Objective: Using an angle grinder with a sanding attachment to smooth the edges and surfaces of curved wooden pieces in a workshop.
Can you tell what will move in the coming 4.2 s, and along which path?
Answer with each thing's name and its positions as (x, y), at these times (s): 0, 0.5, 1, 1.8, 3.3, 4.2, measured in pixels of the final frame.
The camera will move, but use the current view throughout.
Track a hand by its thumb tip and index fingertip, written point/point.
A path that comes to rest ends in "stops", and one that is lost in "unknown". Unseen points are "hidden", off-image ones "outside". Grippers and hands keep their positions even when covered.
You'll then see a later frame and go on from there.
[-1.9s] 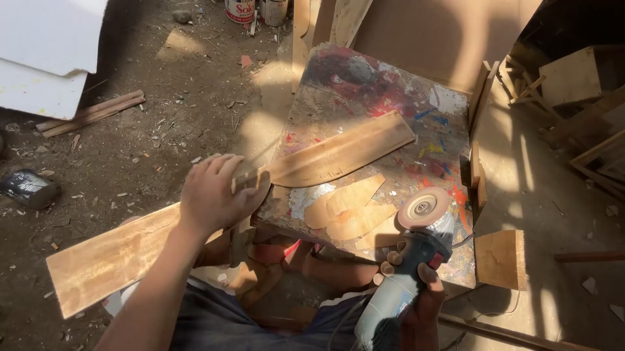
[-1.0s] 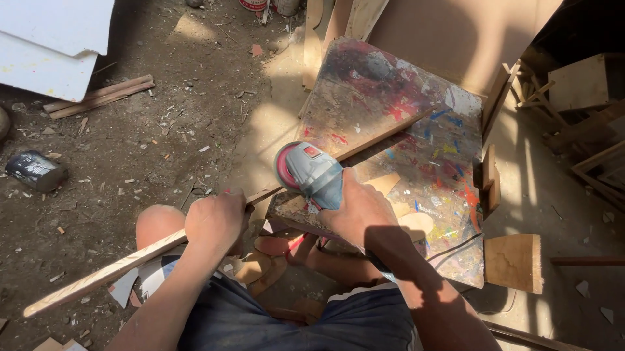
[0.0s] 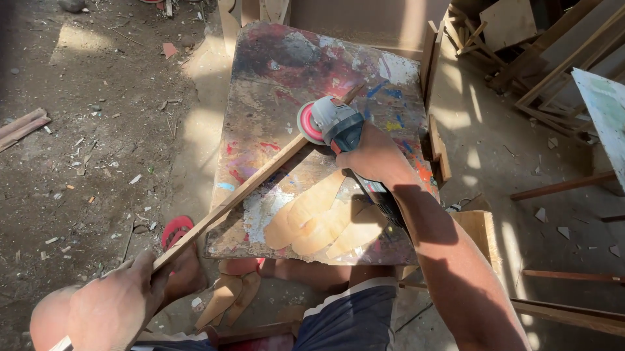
angle grinder: (352, 144) (387, 111) (394, 101) (388, 101) (277, 183) (358, 110)
long curved wooden board: (186, 242) (190, 238) (190, 237) (190, 237) (168, 253) (181, 240)
left hand: (171, 270)/(146, 283) (171, 278)/(132, 294) (151, 280)/(134, 280) (147, 292)/(125, 287) (162, 269)/(153, 269) (166, 272)/(142, 286)
right hand: (341, 163)/(350, 141) (377, 121)/(380, 109) (376, 104)/(391, 105) (371, 106)/(383, 106) (265, 211)/(281, 173) (348, 123)/(356, 109)

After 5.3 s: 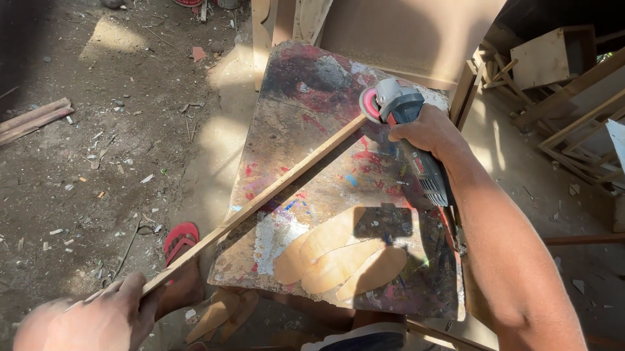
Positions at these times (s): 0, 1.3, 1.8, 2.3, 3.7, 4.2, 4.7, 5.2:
angle grinder: (408, 132) (414, 174) (378, 280) hidden (342, 254) (421, 241) (423, 231) (412, 232)
long curved wooden board: (186, 258) (154, 243) (145, 231) (157, 237) hidden hidden (280, 87) (288, 80)
left hand: (163, 291)/(125, 303) (117, 297)/(83, 255) (121, 285)/(85, 250) (121, 268)/(113, 233) unknown
right hand: (391, 136)/(404, 136) (404, 162)/(403, 162) (384, 268)/(369, 249) unknown

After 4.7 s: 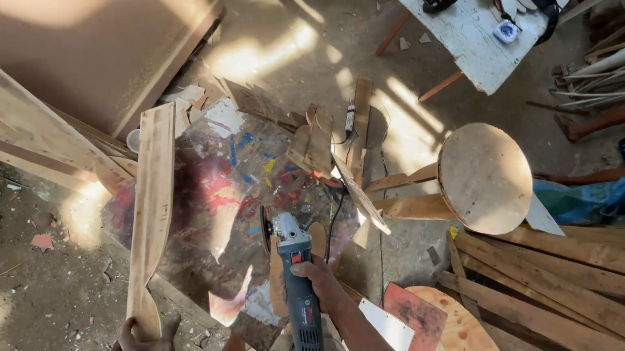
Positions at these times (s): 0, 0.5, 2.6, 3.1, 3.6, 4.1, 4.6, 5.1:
angle grinder: (297, 278) (293, 292) hidden outside outside outside outside outside
long curved wooden board: (146, 244) (140, 238) (204, 234) stops
black power cord: (334, 219) (334, 219) (334, 219) (322, 317) (289, 311) (408, 258) (291, 197) (360, 268)
left hand: (178, 318)/(133, 320) (172, 277)/(132, 277) unknown
right hand: (293, 266)/(282, 260) (291, 293)/(279, 284) unknown

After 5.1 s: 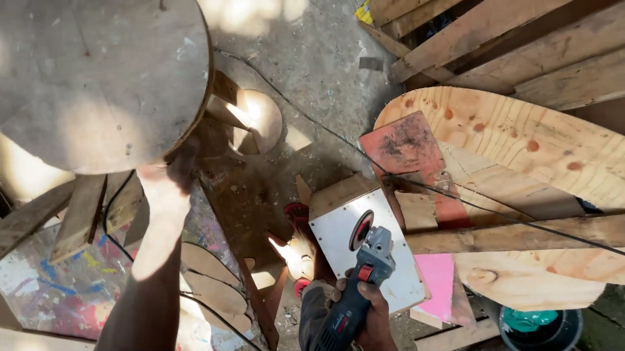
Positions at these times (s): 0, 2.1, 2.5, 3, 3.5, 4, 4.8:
angle grinder: (358, 288) (205, 209) (158, 286) outside (143, 324) (165, 281) (211, 252)
wooden stand with round ends: (161, 98) hidden outside outside outside outside outside
right hand: (361, 283)/(349, 273) (173, 199)/(180, 199) (119, 290)/(129, 276) outside/(151, 341) (126, 338)/(145, 308) (160, 287)/(162, 276) (212, 260)/(216, 252)

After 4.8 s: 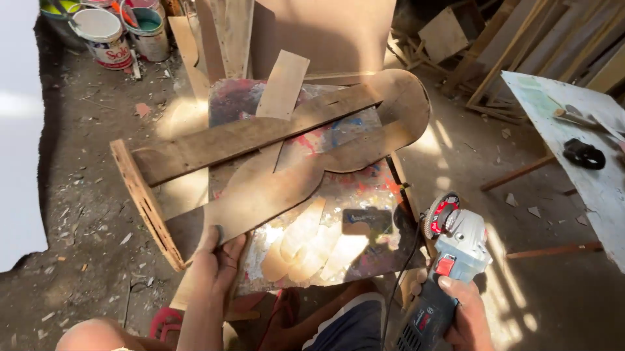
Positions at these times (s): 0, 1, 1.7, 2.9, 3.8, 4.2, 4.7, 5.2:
angle grinder: (441, 278) (292, 242) (298, 229) (287, 215) (330, 229) (261, 256) (243, 267) (291, 235)
wooden stand with round ends: (269, 161) (300, 196) (300, 196) (300, 196) (300, 196) (287, 173) stops
left hand: (213, 225)/(221, 220) (292, 238)/(299, 269) (314, 223)/(305, 253) (299, 206)/(288, 222) (148, 276)/(156, 264) (176, 222)/(153, 209) (172, 223)/(148, 209) (172, 224)/(147, 209)
right hand: (442, 280)/(422, 276) (311, 268)/(306, 228) (314, 258)/(314, 231) (301, 250)/(308, 214) (326, 250)/(329, 238) (247, 269)/(261, 239) (228, 280)/(240, 248) (278, 239)/(286, 221)

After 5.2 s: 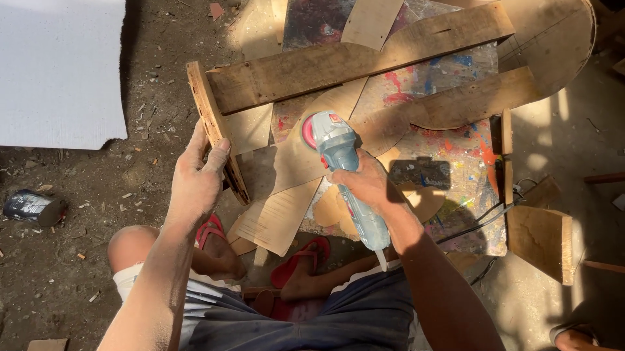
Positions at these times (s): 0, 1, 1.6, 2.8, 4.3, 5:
angle grinder: (348, 177) (287, 193) (380, 173) (326, 185) (294, 208) (296, 228)
wooden stand with round ends: (376, 98) (367, 97) (383, 89) (360, 96) (345, 110) (345, 113)
right hand: (333, 179)/(345, 161) (270, 204)/(287, 178) (370, 172)/(379, 158) (317, 188)/(327, 171) (279, 219)/(292, 200) (283, 238)/(294, 219)

